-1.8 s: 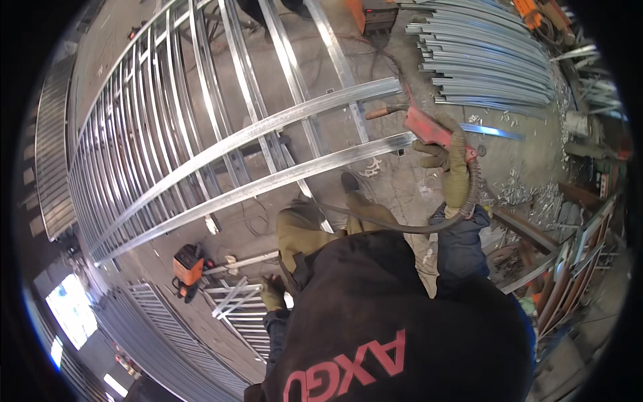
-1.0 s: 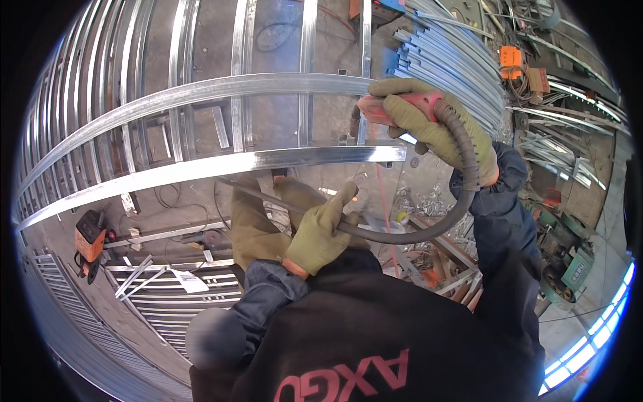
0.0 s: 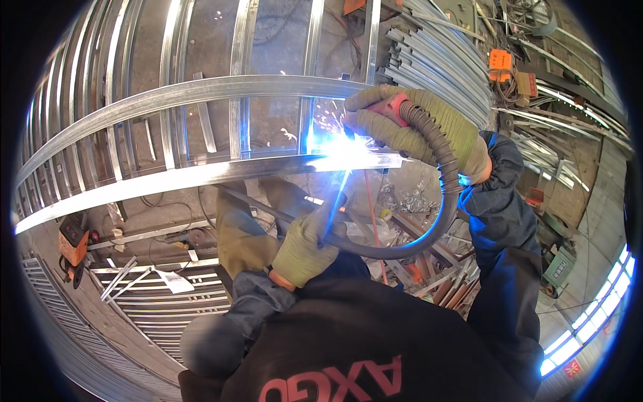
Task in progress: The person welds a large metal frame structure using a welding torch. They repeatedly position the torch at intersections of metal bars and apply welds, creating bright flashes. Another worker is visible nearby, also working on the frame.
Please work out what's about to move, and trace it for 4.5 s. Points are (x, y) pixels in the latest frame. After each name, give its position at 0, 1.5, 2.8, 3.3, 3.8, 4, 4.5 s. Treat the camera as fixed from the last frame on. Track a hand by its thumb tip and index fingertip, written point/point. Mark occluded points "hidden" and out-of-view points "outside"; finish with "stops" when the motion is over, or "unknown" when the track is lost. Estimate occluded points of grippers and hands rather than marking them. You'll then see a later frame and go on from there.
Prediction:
red welding torch with black cable: (387, 111) (419, 110) (438, 185) (421, 187) (432, 155) (414, 148) (383, 142)
left hand: (333, 240)/(337, 195) (325, 245)/(338, 198) (194, 254)/(187, 251) (179, 230)/(182, 229) (208, 223)/(202, 221) (212, 227)/(212, 225) (225, 262)/(224, 260)
right hand: (365, 123)/(360, 117) (441, 105)/(418, 92) (464, 205)/(444, 172) (450, 200)/(425, 170) (462, 162)/(432, 136) (446, 153)/(416, 133) (414, 138)/(384, 128)

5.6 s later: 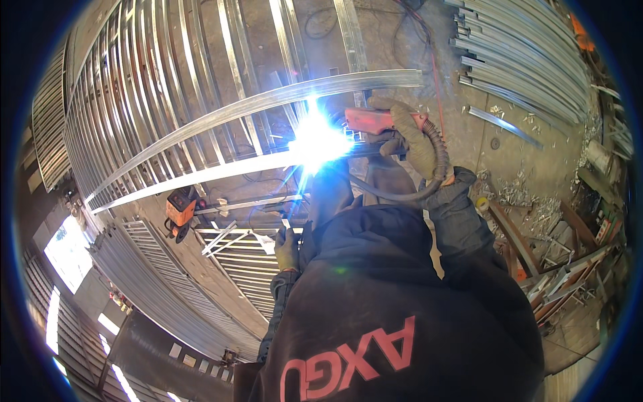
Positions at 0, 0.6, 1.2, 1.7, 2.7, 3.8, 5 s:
red welding torch with black cable: (370, 122) (383, 115) (366, 126) (322, 141) (312, 134) (313, 135) (305, 132)
left hand: (289, 228)/(288, 225) (286, 230)/(286, 227) (280, 218)/(282, 216) (266, 208)/(270, 206) (263, 203)/(267, 202) (264, 219)/(269, 220) (261, 217)/(263, 218)
right hand: (397, 112)/(379, 106) (412, 104)/(387, 101) (404, 118)/(375, 110) (345, 136)/(329, 118) (329, 133)/(321, 112) (336, 123)/(322, 116) (324, 123)/(312, 117)

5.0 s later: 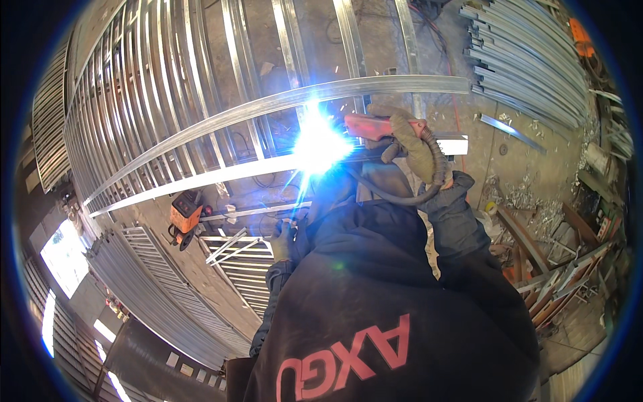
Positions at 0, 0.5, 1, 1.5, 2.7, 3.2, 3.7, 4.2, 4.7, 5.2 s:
red welding torch with black cable: (370, 127) (368, 125) (378, 119) (374, 130) (335, 127) (317, 138) (315, 142) (314, 136) (314, 134) (311, 132)
left hand: (288, 221)/(290, 223) (289, 223)/(291, 223) (290, 226)/(289, 224) (287, 221)/(291, 223) (282, 228)/(284, 231) (260, 215)/(257, 214) (251, 222)/(255, 224) (256, 224)/(254, 223) (257, 224)/(259, 223) (262, 229)/(257, 225)
right hand: (394, 119)/(375, 113) (390, 119)/(372, 114) (404, 109)/(378, 105) (403, 119)/(378, 116) (362, 117)/(341, 108) (343, 137)/(329, 120) (340, 134)/(324, 126) (337, 125)/(321, 123) (337, 122)/(320, 122) (334, 117)/(315, 124)

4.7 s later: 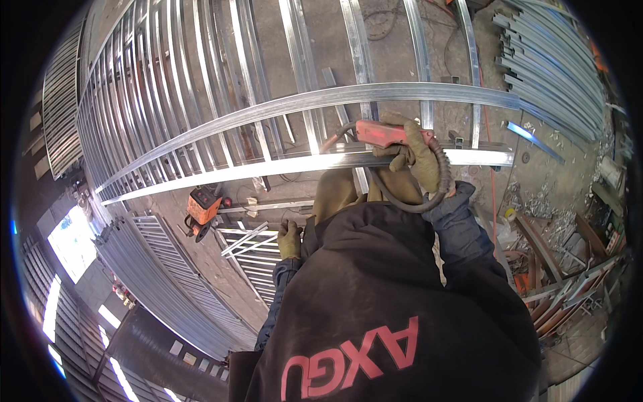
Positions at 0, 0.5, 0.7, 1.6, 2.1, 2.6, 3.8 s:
red welding torch with black cable: (381, 134) (379, 131) (379, 131) (386, 123) (377, 131) (338, 142) (301, 128)
left hand: (291, 220)/(292, 219) (295, 225)/(289, 220) (299, 225)/(293, 220) (295, 226)/(296, 228) (293, 221)/(295, 220) (283, 214)/(287, 214) (313, 214)/(311, 213)
right hand: (409, 124)/(386, 121) (407, 119)/(382, 123) (405, 121)/(384, 122) (415, 115)/(389, 109) (414, 122)/(385, 112) (366, 138)/(347, 121) (317, 120)/(308, 103)

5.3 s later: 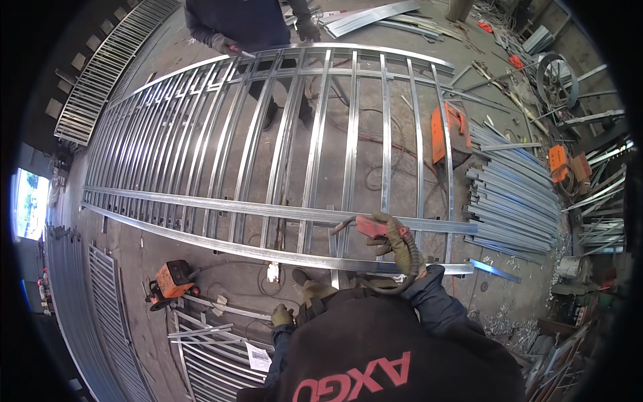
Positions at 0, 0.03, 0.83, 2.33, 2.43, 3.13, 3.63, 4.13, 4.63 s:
red welding torch with black cable: (373, 228) (371, 228) (373, 234) (353, 244) (352, 244) (348, 244) (349, 242) (348, 239) (346, 237)
left hand: (290, 306)/(284, 307) (290, 307)/(283, 308) (283, 306)/(283, 306) (280, 330)/(278, 334) stops
right hand: (390, 222)/(374, 216) (389, 222)/(373, 216) (391, 229)/(376, 222) (374, 237)/(356, 235) (373, 238)/(355, 236) (369, 238)/(353, 236) (367, 237)/(350, 235) stops

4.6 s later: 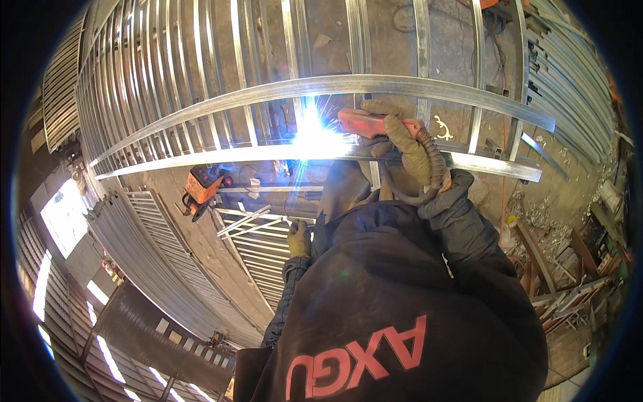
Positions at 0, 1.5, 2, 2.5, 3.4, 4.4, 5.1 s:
red welding torch with black cable: (365, 124) (290, 166) (275, 175) (304, 150) (307, 131) (310, 126) (309, 118)
left hand: (305, 221)/(304, 221) (286, 214)/(292, 213) (255, 207)/(256, 207) (255, 199)/(258, 200) (247, 199)/(251, 201) (252, 203)/(250, 201) (248, 204)/(253, 206)
right hand: (401, 119)/(368, 111) (307, 160)/(297, 145) (283, 202)/(292, 151) (322, 163)/(321, 130) (331, 122)/(316, 115) (331, 123)/(325, 120) (336, 109)/(321, 108)

